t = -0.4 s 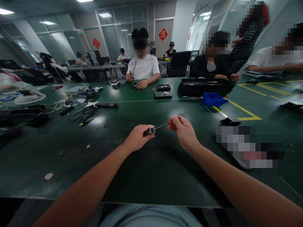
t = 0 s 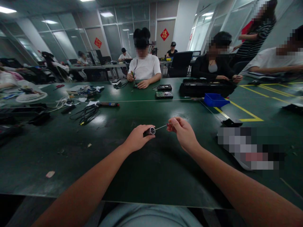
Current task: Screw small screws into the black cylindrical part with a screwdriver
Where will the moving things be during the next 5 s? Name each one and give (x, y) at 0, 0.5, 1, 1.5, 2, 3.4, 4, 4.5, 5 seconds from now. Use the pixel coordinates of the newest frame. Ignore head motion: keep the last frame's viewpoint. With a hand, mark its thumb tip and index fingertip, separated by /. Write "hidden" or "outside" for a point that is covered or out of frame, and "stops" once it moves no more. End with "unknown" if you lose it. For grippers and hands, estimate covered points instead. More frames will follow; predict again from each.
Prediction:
small screwdriver: (168, 125) (168, 125) (168, 125) (166, 126) (165, 127) (167, 127) (170, 124) (177, 126) (176, 123)
black cylindrical part with silver rim: (149, 132) (150, 132) (149, 132) (149, 132) (148, 131) (151, 133) (147, 127) (153, 132) (157, 136)
left hand: (154, 136)/(155, 127) (154, 137)/(155, 128) (153, 137)/(155, 128) (153, 136)/(154, 128) (152, 136)/(153, 127) (155, 138)/(157, 129) (151, 129)/(152, 123) (157, 135)/(159, 134) (161, 140)/(161, 137)
right hand: (171, 118)/(169, 122) (170, 119)/(168, 123) (169, 119)/(168, 123) (168, 124)/(167, 125) (170, 123)/(165, 123) (170, 122)/(167, 124) (171, 120)/(170, 123) (169, 121)/(169, 125) (168, 121)/(169, 125)

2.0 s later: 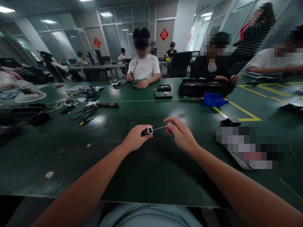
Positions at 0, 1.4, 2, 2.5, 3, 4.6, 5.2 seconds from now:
small screwdriver: (165, 127) (166, 127) (170, 124) (176, 126) (175, 123) stops
black cylindrical part with silver rim: (147, 131) (150, 133) (147, 127) (152, 132) (156, 136) hidden hidden
left hand: (152, 136)/(153, 127) (154, 138)/(156, 129) (151, 129)/(151, 123) (157, 135)/(158, 134) (160, 140)/(160, 137) unknown

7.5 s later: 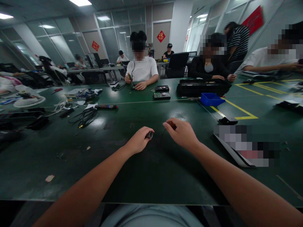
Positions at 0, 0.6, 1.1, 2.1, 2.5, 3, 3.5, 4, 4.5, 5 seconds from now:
left hand: (150, 138)/(155, 133) (150, 133)/(152, 125) (151, 135)/(153, 126) stops
right hand: (165, 124)/(165, 126) (168, 120)/(165, 121) (165, 122)/(167, 127) (168, 123)/(163, 122) (170, 118)/(167, 122) (172, 117)/(169, 120) (165, 123)/(168, 129) (167, 122)/(164, 126) (168, 122)/(165, 121) (172, 115)/(169, 122)

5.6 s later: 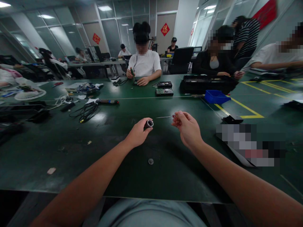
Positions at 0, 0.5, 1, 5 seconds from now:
black cylindrical part with silver rim: (148, 124) (150, 141) (149, 154) hidden
left hand: (151, 128)/(153, 120) (154, 144)/(157, 145) (151, 164)/(153, 158) unknown

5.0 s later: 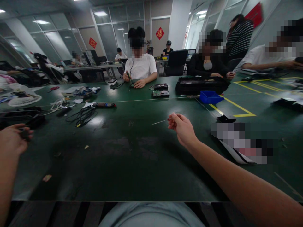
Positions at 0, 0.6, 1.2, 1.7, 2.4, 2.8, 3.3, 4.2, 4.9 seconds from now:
small screwdriver: (167, 120) (169, 122) (167, 122) (164, 123) (163, 125) (163, 127) (164, 128) (166, 123) (165, 124)
black cylindrical part with silver rim: hidden (140, 128) (148, 131) stops
right hand: (172, 113)/(169, 118) (174, 112)/(172, 118) (170, 116)/(167, 120) (167, 118)/(165, 121) (163, 124)/(162, 124) (165, 126)/(163, 128) (165, 125)/(162, 126) (169, 116)/(168, 120) (167, 120)/(166, 121)

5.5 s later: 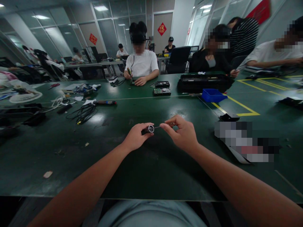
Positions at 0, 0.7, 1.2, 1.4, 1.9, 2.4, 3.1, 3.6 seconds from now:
left hand: (152, 134)/(154, 125) (153, 135)/(155, 126) (153, 136)/(156, 127) (152, 136)/(155, 127) (153, 137)/(155, 128) (151, 134)/(152, 127) (155, 133)/(155, 129) (155, 133)/(155, 131)

